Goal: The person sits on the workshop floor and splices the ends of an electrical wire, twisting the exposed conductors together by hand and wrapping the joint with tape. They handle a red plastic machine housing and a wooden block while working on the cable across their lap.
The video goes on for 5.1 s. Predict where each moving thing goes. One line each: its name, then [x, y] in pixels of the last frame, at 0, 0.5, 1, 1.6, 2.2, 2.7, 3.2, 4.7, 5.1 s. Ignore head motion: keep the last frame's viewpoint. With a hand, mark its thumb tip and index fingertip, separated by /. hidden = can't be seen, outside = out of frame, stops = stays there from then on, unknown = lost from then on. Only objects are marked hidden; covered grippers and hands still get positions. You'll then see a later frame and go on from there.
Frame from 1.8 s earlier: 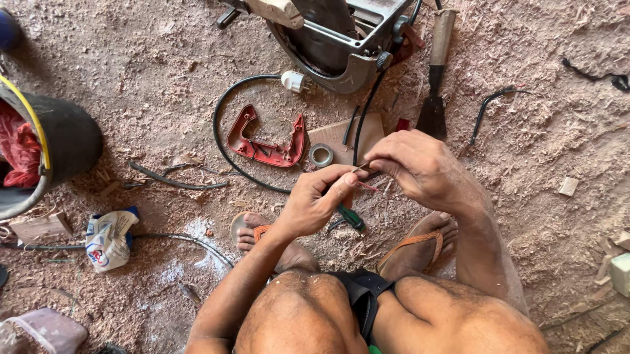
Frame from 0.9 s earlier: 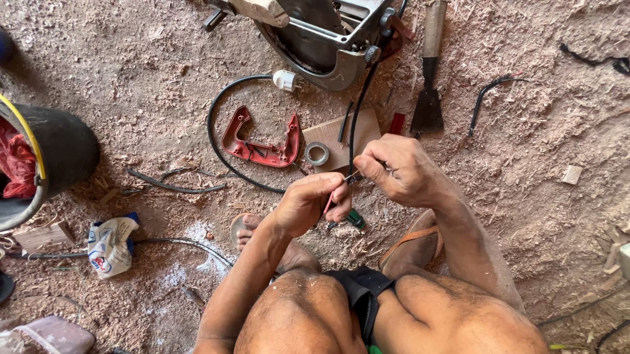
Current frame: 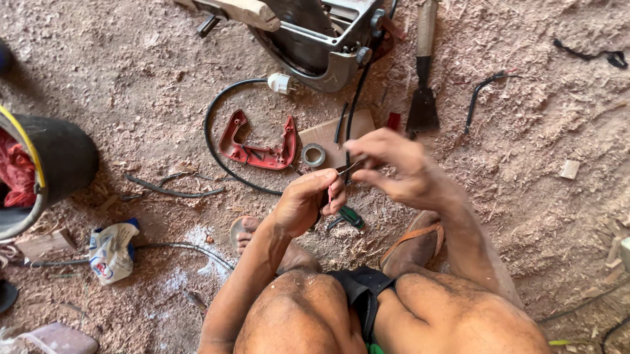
red lighter: [393, 121] [393, 121] [393, 121] [393, 121] [402, 138] [360, 162] stops
left hand: [329, 172]/[329, 193] [344, 176]/[349, 192] [350, 177]/[354, 189] [340, 157]/[343, 164] [340, 151]/[345, 154] [336, 153]/[340, 155] [339, 155]/[343, 160] stops
right hand: [362, 175]/[358, 153] [368, 164]/[374, 168] [376, 174]/[372, 161] [397, 131]/[406, 132] [398, 147]/[396, 137] [371, 158]/[354, 159] [366, 147]/[355, 173] stops

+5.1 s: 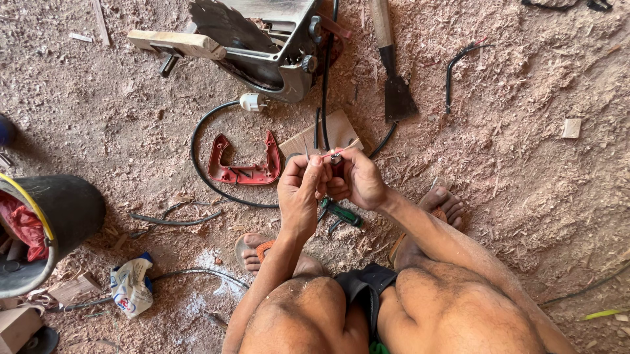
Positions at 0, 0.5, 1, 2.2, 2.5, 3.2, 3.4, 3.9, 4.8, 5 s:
red lighter: [337, 165] [336, 165] [337, 164] [364, 126] [364, 126] [364, 126] [364, 126] [364, 126] [364, 126] [358, 133]
left hand: [314, 161]/[319, 164] [313, 160]/[319, 165] [314, 161]/[319, 164] [283, 163]/[288, 165] [299, 168]/[304, 166] [311, 178]/[314, 176] [310, 177]/[315, 177] [313, 173]/[323, 178] [299, 163]/[309, 164] [297, 160]/[304, 158]
right hand: [342, 149]/[332, 176] [343, 148]/[332, 176] [344, 149]/[333, 174] [389, 160]/[393, 162] [413, 148]/[419, 139] [340, 190]/[340, 176] [335, 187]/[336, 176] [339, 179]/[340, 172] [375, 122]/[378, 118] [366, 132]/[366, 123]

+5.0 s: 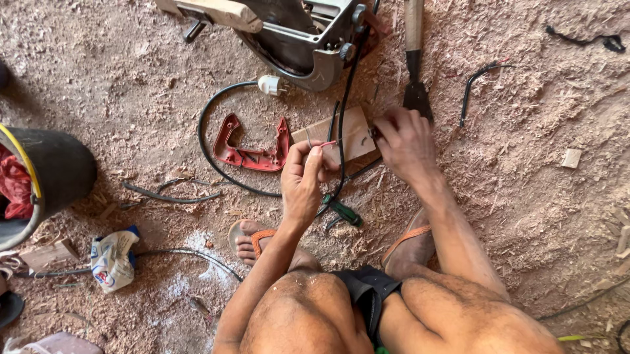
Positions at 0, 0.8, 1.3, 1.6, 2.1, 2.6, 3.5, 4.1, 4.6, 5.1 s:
red lighter: [376, 132] [349, 164] [349, 163] [349, 163] [351, 163] [350, 164] [413, 134] stops
left hand: [314, 150]/[321, 149] [332, 157]/[338, 159] [333, 157]/[339, 158] [334, 157]/[339, 159] [333, 157]/[338, 160] [333, 158]/[337, 162] [337, 156]/[337, 156] [316, 156]/[320, 154] [324, 154]/[327, 160] [324, 159]/[326, 162]
right hand: [382, 132]/[383, 123] [360, 152]/[349, 172] [362, 150]/[350, 172] [362, 151]/[350, 171] [361, 152]/[349, 173] [360, 153]/[348, 173] [350, 161]/[355, 161] [452, 153]/[452, 155] [452, 145]/[453, 139] [337, 165]/[342, 156]

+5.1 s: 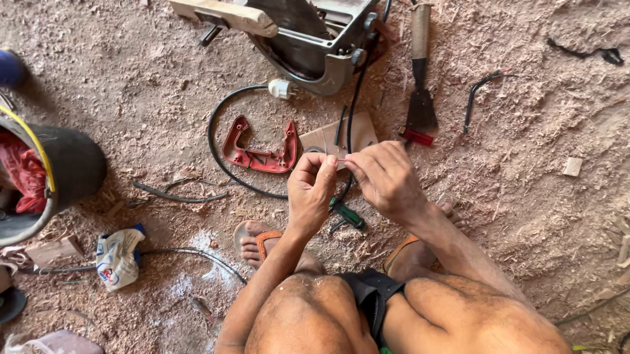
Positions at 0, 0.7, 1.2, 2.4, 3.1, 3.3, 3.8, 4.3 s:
roll of tape: [314, 151] [311, 157] [378, 113] [376, 89] stops
wide chisel with wooden handle: [418, 67] [418, 67] [418, 67] [428, 75] [397, 98] [391, 109] [360, 145] [418, 106]
left hand: [332, 160]/[334, 164] [268, 180]/[274, 183] [256, 176]/[263, 183] [300, 153]/[299, 151] [303, 155]/[298, 148] [305, 156]/[299, 151] [305, 156]/[300, 153] [296, 159]/[297, 161]
right hand: [346, 166]/[351, 157] [315, 170]/[315, 147] [366, 119]/[375, 99] [429, 85]/[436, 89] [372, 117]/[375, 109] [359, 124]/[360, 115] [327, 142]/[338, 154] [393, 116]/[398, 126]

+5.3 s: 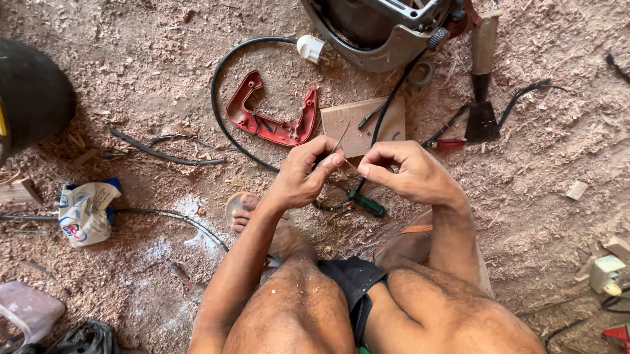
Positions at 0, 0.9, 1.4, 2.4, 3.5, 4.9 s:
left hand: [341, 158]/[337, 155] [343, 161]/[339, 159] [339, 157]/[338, 158] [335, 150]/[339, 154] [339, 141]/[345, 143] [344, 146]/[352, 152]
right hand: [363, 173]/[362, 170] [361, 171]/[356, 174] [358, 173]/[352, 178] [358, 162]/[350, 168] [391, 144]/[395, 134] [363, 156]/[366, 147]

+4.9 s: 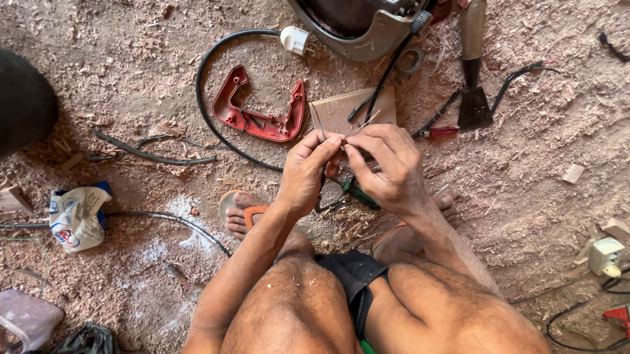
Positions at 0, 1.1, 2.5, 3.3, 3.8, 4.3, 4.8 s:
left hand: [333, 139]/[341, 144] [336, 144]/[345, 137] [324, 139]/[329, 143] [327, 143]/[329, 149] [328, 147]/[336, 148] [324, 139]/[332, 140] [321, 136]/[331, 137]
right hand: [351, 148]/[354, 139] [348, 149]/[353, 141] [345, 148]/[339, 141] [341, 152]/[337, 143] [340, 151]/[336, 143] [338, 143]/[334, 133] [333, 158]/[333, 134]

